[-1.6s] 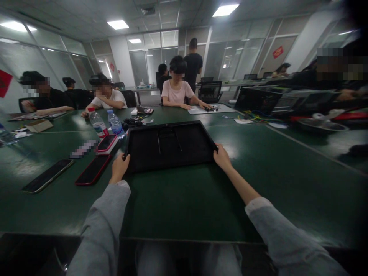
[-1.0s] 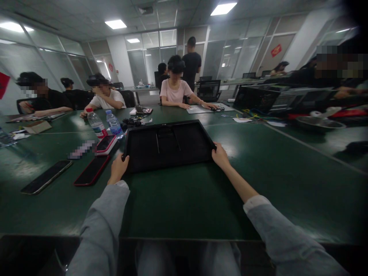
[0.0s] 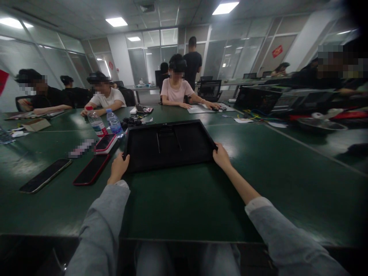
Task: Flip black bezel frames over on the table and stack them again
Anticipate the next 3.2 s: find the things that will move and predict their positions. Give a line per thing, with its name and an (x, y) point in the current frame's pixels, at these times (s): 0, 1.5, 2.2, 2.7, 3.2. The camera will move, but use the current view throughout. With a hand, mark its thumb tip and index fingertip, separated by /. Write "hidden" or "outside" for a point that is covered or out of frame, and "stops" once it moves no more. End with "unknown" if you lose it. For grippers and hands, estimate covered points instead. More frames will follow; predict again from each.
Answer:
left hand: (129, 155)/(124, 153) (129, 155)/(124, 153) (129, 154)/(124, 148) (136, 154)/(134, 147) (128, 151)/(125, 146)
right hand: (215, 150)/(213, 143) (196, 153)/(201, 141) (205, 150)/(212, 142) (206, 150)/(212, 142) (211, 149)/(213, 141)

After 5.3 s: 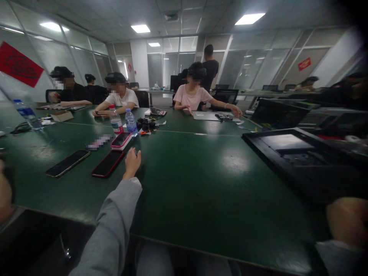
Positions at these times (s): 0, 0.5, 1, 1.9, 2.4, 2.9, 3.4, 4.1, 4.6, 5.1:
black bezel frame: hidden (274, 145) (192, 145) (186, 153) (184, 154) (182, 157) stops

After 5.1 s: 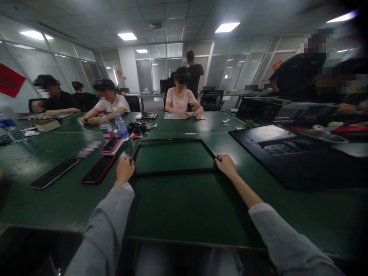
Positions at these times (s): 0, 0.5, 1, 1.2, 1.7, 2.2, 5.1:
black bezel frame: (174, 156) (174, 153) (173, 137) (173, 137) (173, 150) (173, 153) (174, 145)
black monitor back cover: (288, 153) (288, 153) (288, 153) (288, 153) (288, 153) (288, 153) (172, 147)
left hand: (133, 160)/(132, 158) (133, 158)/(131, 155) (125, 152)/(121, 144) (125, 152)/(121, 144) (131, 157)/(130, 153) (131, 159)/(131, 157) (145, 165)/(141, 161)
right hand: (216, 158)/(216, 155) (217, 156)/(217, 152) (222, 149)/(225, 142) (221, 149)/(224, 142) (216, 155)/(217, 150) (214, 157)/(212, 152) (218, 151)/(217, 150)

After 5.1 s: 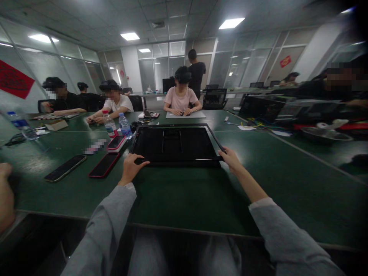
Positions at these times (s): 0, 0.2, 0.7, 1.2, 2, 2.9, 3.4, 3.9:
left hand: (147, 162)/(143, 158) (146, 162)/(142, 158) (146, 164)/(142, 160) (147, 163)/(143, 161) (137, 156)/(135, 154) (139, 154)/(134, 149) (175, 157)/(175, 150) (175, 157)/(176, 151)
right hand: (217, 149)/(217, 148) (216, 151)/(215, 147) (216, 154)/(216, 148) (216, 156)/(215, 151) (216, 154)/(218, 149) (211, 154)/(218, 148) (181, 159)/(183, 152) (177, 160)/(176, 153)

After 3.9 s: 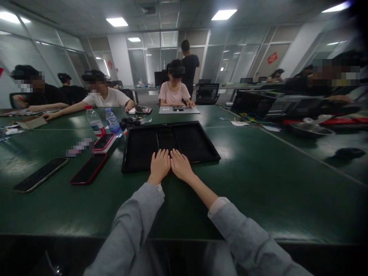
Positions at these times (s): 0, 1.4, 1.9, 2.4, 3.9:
left hand: (169, 157)/(170, 150) (167, 158)/(168, 150) (167, 157)/(167, 150) (167, 157)/(167, 150) (127, 156)/(125, 153)
right hand: (172, 160)/(170, 152) (170, 158)/(169, 150) (170, 157)/(170, 150) (170, 158)/(170, 150) (214, 150)/(213, 144)

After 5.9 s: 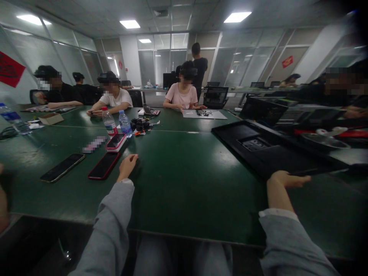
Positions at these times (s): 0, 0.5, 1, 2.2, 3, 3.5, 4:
black bezel frame: (273, 147) (259, 138) (242, 128) (172, 150) (173, 154) (174, 139) (179, 145)
black monitor back cover: (271, 150) (277, 150) (285, 152) stops
left hand: (137, 156)/(137, 156) (137, 155)/(138, 156) (136, 154)/(137, 155) (133, 156)/(131, 157) (134, 159)/(132, 157) (130, 151)/(127, 146) (131, 151)/(127, 146)

